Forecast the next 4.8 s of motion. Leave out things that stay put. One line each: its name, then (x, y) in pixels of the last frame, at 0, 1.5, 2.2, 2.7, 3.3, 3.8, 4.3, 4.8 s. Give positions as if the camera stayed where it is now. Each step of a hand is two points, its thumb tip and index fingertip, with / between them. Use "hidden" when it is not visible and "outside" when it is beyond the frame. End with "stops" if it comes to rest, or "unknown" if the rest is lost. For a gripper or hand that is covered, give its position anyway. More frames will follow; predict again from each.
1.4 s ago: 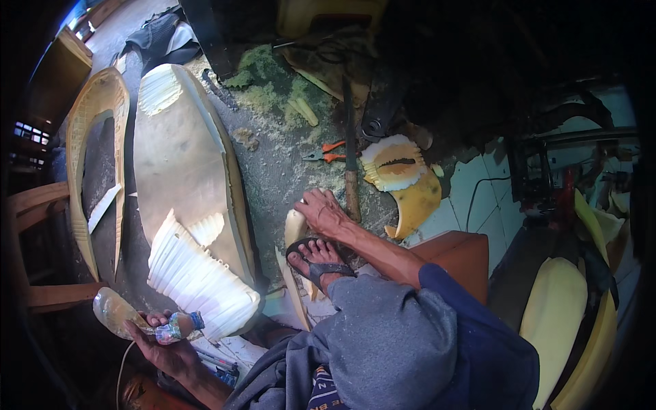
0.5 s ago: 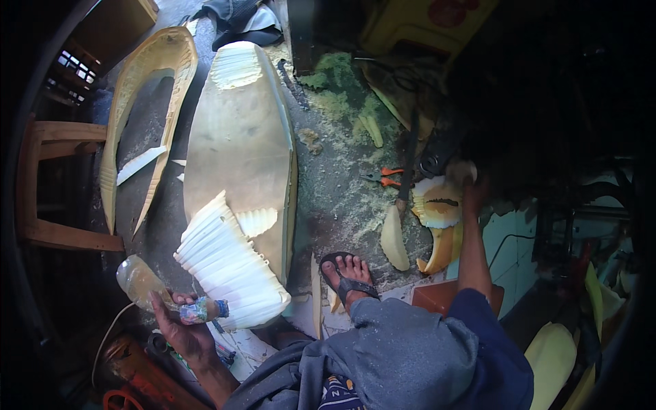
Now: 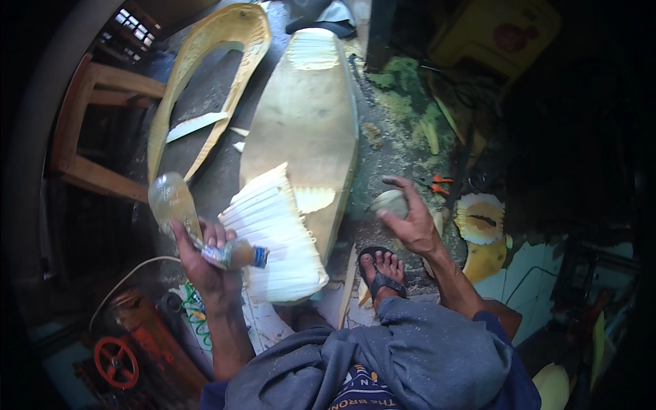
crumpled plastic glue bottle: (189, 228) (204, 230) (234, 232) (233, 219) (206, 230) (185, 247) (207, 234) (210, 233)
flat glue-stained spreader pad: (390, 203) (293, 177) (250, 118) (351, 137) (317, 232) (256, 272) (314, 167) (329, 172)
left hand: (168, 223)/(201, 222) (190, 223)/(211, 229) (223, 224)/(241, 225) (225, 214)/(242, 214) (185, 223)/(215, 229) (159, 239)/(188, 254) (189, 228)/(216, 230) (194, 228)/(221, 230)
right hand: (386, 210)/(386, 189) (302, 183)/(295, 176) (270, 124)/(274, 123) (372, 138)/(361, 136) (334, 242)/(323, 228) (267, 273)/(267, 276) (323, 172)/(312, 161) (343, 165)/(336, 166)

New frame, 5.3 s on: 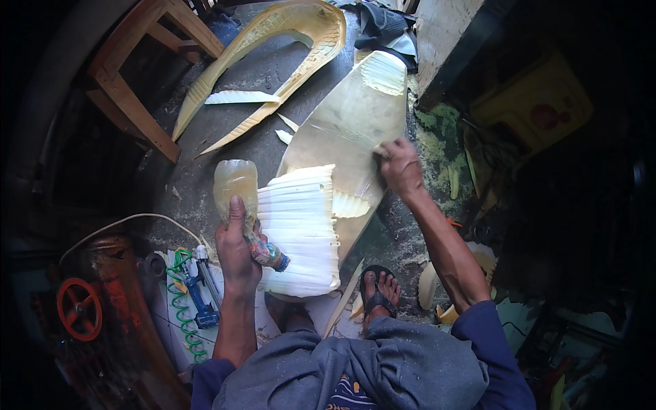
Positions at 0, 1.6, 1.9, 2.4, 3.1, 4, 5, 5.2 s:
crumpled plastic glue bottle: (243, 210) (259, 230) (252, 253) (181, 235) (161, 216) (199, 222) (175, 217) (177, 220)
white ribbed foam sheet: (300, 231) (304, 244) (300, 273) (297, 252) (280, 255) stops
flat glue-stained spreader pad: (381, 153) (311, 117) (302, 129) (299, 187) (249, 233) (310, 158) (269, 243) (260, 246)
left hand: (232, 199)/(252, 209) (259, 221)/(266, 241) (249, 243)/(260, 257) (158, 229)/(187, 230) (136, 209)/(164, 220) (185, 212)/(205, 218) (153, 210)/(182, 228) (154, 210)/(181, 227)
right hand: (375, 156)/(379, 157) (317, 119)/(318, 117) (305, 133)/(298, 131) (309, 187)/(300, 185) (247, 244)/(251, 250) (317, 162)/(308, 159) (267, 254)/(267, 254) (261, 257)/(260, 257)

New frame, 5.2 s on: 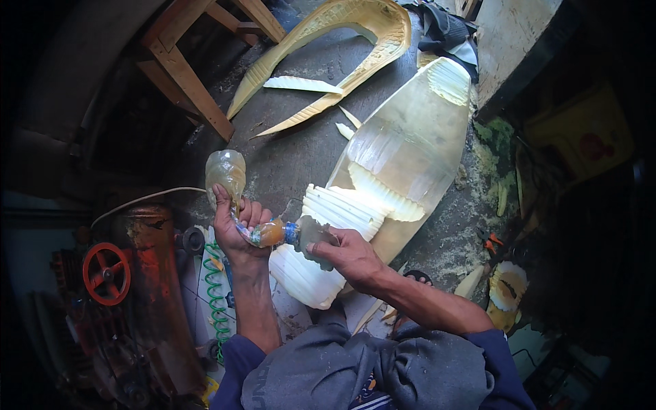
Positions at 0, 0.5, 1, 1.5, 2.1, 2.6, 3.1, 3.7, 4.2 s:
crumpled plastic glue bottle: (232, 199) (247, 194) (260, 190) (248, 190) (253, 192) (266, 186) (270, 187) (259, 191) (249, 195)
flat glue-stained spreader pad: (313, 236) (405, 142) (405, 159) (398, 199) (336, 238) (414, 168) (414, 200) (417, 237) (335, 236)
left hand: (207, 187)/(235, 207) (237, 184)/(257, 190) (250, 183)/(271, 192) (226, 189)/(261, 203) (225, 184)/(258, 204) (250, 185)/(277, 200) (255, 184)/(281, 201) (237, 188)/(274, 202) (224, 191)/(256, 209)
right hand: (312, 247)/(309, 247) (400, 144)/(395, 135) (406, 166)/(403, 154) (397, 211)/(387, 196) (329, 249)/(322, 246) (413, 176)/(407, 168) (412, 202)/(409, 192) (416, 243)/(406, 228) (332, 247)/(325, 248)

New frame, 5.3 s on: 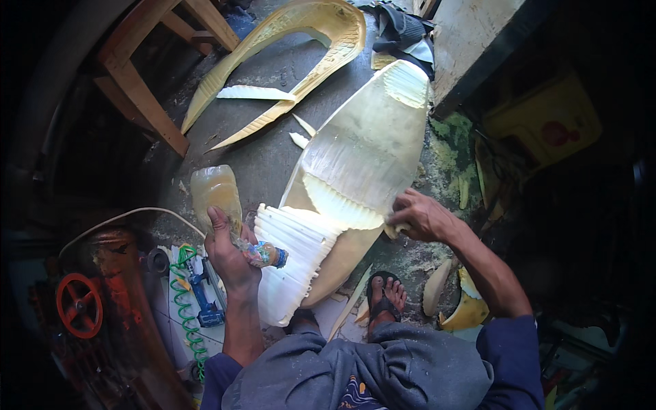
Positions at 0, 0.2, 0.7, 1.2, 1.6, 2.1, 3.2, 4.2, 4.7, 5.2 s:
crumpled plastic glue bottle: (224, 212) (241, 205) (225, 208) (231, 210) (253, 242) (256, 238) (274, 231) (248, 229) (244, 268) (195, 253)
white ribbed foam sheet: (292, 259) (292, 259) (292, 259) (292, 259) (275, 258) (298, 274) (307, 247) (294, 234) (286, 244) (293, 239)
flat glue-stained spreader pad: (395, 225) (407, 191) (313, 248) (307, 255) (386, 209) (373, 209) (331, 185) (337, 253) (380, 254) (325, 260)
left hand: (207, 208)/(236, 224) (221, 200)/(251, 219) (198, 197)/(229, 225) (207, 202)/(239, 219) (254, 240)/(251, 252) (259, 232)/(262, 243) (276, 217)/(282, 225) (237, 213)/(256, 217) (229, 263)/(254, 258) (175, 253)/(202, 252)
right hand: (403, 224)/(390, 221) (413, 201)/(407, 188) (312, 259)/(306, 261) (309, 264)/(297, 259) (386, 220)/(376, 206) (372, 223)/(363, 212) (333, 189)/(325, 177) (350, 263)/(339, 245) (375, 261)/(365, 241) (329, 270)/(317, 250)

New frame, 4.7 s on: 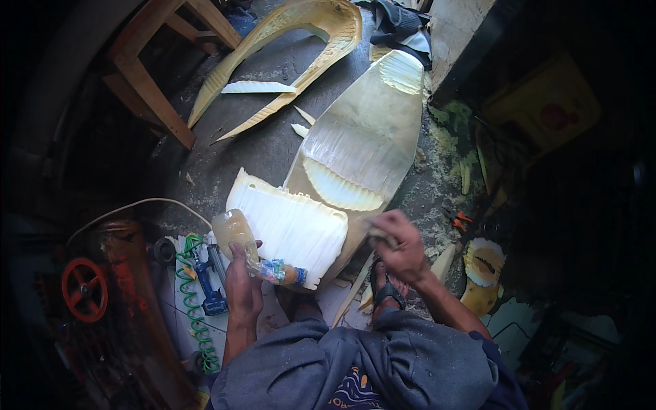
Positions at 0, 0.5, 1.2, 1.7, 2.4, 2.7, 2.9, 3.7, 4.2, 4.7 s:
crumpled plastic glue bottle: (246, 250) (198, 234) (215, 201) (248, 197) (300, 215) (298, 214) (295, 218) (287, 221) (282, 213) (228, 183)
white ribbed foam sheet: (287, 225) (293, 220) (298, 218) (298, 218) (301, 208) (298, 209) (302, 208) (300, 209) (300, 208) (302, 204)
flat glue-stained spreader pad: (379, 234) (325, 241) (295, 234) (324, 234) (367, 182) (363, 205) (359, 253) (344, 230) (366, 271) (308, 225)
left hand: (231, 244)/(257, 241) (179, 234)/(205, 232) (186, 187)/(210, 209) (233, 187)/(254, 196) (283, 206)/(310, 207) (284, 205)/(315, 208) (273, 207)/(304, 216) (269, 210)/(297, 217) (258, 204)/(287, 208) (205, 169)/(232, 179)
right hand: (374, 241)/(364, 221) (329, 250)/(317, 231) (292, 248)/(288, 248) (330, 238)/(316, 232) (367, 187)/(360, 171) (371, 213)/(357, 199) (370, 263)/(355, 243) (358, 238)/(345, 218) (374, 277)/(360, 258) (305, 237)/(299, 241)

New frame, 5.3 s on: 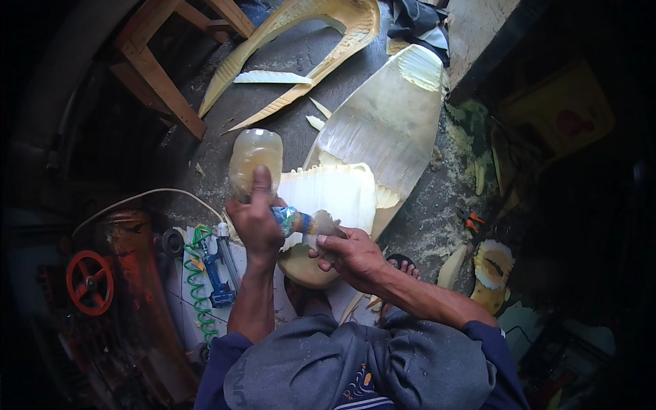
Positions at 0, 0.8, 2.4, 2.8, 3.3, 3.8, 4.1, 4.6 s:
crumpled plastic glue bottle: (261, 184) (262, 209) (327, 177) (355, 191) (339, 201) (301, 208) (223, 184) (230, 183)
white ribbed foam sheet: (320, 203) (337, 201) (371, 206) (371, 209) (373, 202) (354, 177) (321, 197) (321, 192)
flat glue-stained spreader pad: (325, 228) (336, 193) (316, 233) (353, 256) (403, 226) (395, 185) (359, 188) (316, 223)
left hand: (265, 173)/(268, 168) (258, 201)/(270, 203) (331, 180)/(329, 183) (367, 197)/(336, 204) (349, 207)/(336, 199) (296, 202)/(313, 206) (198, 167)/(236, 176) (207, 165)/(234, 188)
right hand: (319, 232)/(309, 227) (342, 203)/(328, 187) (328, 243)/(321, 233) (369, 269)/(349, 254) (400, 240)/(392, 218) (389, 193)/(379, 178) (357, 198)/(354, 180) (308, 236)/(306, 240)

